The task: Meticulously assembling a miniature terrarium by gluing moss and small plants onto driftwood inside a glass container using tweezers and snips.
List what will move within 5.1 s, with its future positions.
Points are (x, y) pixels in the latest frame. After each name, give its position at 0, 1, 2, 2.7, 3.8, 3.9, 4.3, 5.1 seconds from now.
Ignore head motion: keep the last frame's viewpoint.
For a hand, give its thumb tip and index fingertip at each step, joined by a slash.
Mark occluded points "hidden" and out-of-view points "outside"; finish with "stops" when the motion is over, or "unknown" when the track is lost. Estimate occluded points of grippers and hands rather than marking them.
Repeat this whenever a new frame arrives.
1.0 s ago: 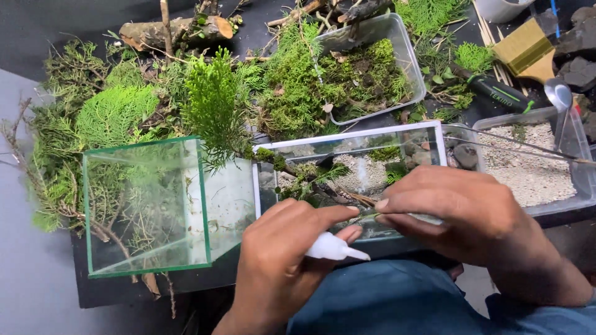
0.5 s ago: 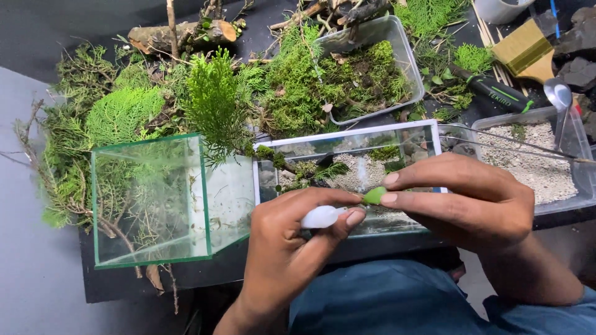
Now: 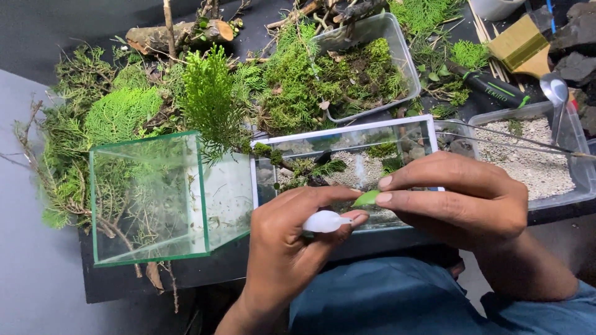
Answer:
small white glue bottle: (325, 221) (297, 206) (285, 202) (292, 207) (249, 205) (250, 199) (264, 193) (243, 204)
small green leaf: (367, 198) (348, 183) (338, 176) (346, 175) (341, 140) (339, 137) (329, 143) hidden
long metal tweezers: (515, 142) (515, 142) (469, 157) (434, 175) (413, 148) (411, 144) (405, 152) (414, 190)
left hand: (362, 219)/(357, 200) (335, 194)/(337, 190) (325, 186)/(326, 180) (333, 188)/(332, 179) (241, 227)/(246, 197) (242, 219)/(249, 192) (255, 209)/(257, 190) (240, 214)/(234, 199)
right hand: (399, 210)/(381, 198) (503, 161)/(514, 127) (500, 167)/(481, 130) (465, 192)/(446, 167) (462, 167)/(447, 141) (460, 163)/(446, 139) (455, 167)/(440, 140) (482, 197)/(450, 172)

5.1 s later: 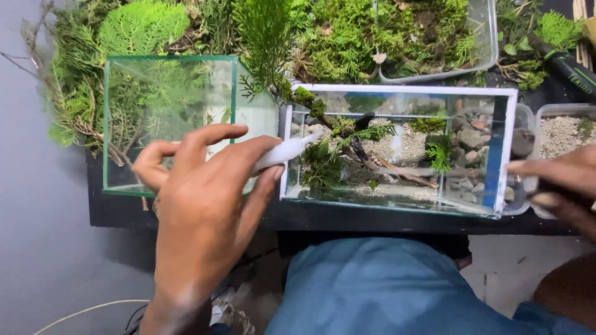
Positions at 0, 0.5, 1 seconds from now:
small white glue bottle: (284, 152) (267, 147) (270, 147)
long metal tweezers: (470, 174) (387, 177) (375, 164)
left hand: (278, 163)/(274, 144) (267, 159)/(258, 142) (270, 160)/(259, 140)
right hand: (535, 196)/(506, 162) (456, 186)/(404, 159) (429, 182)/(398, 156)

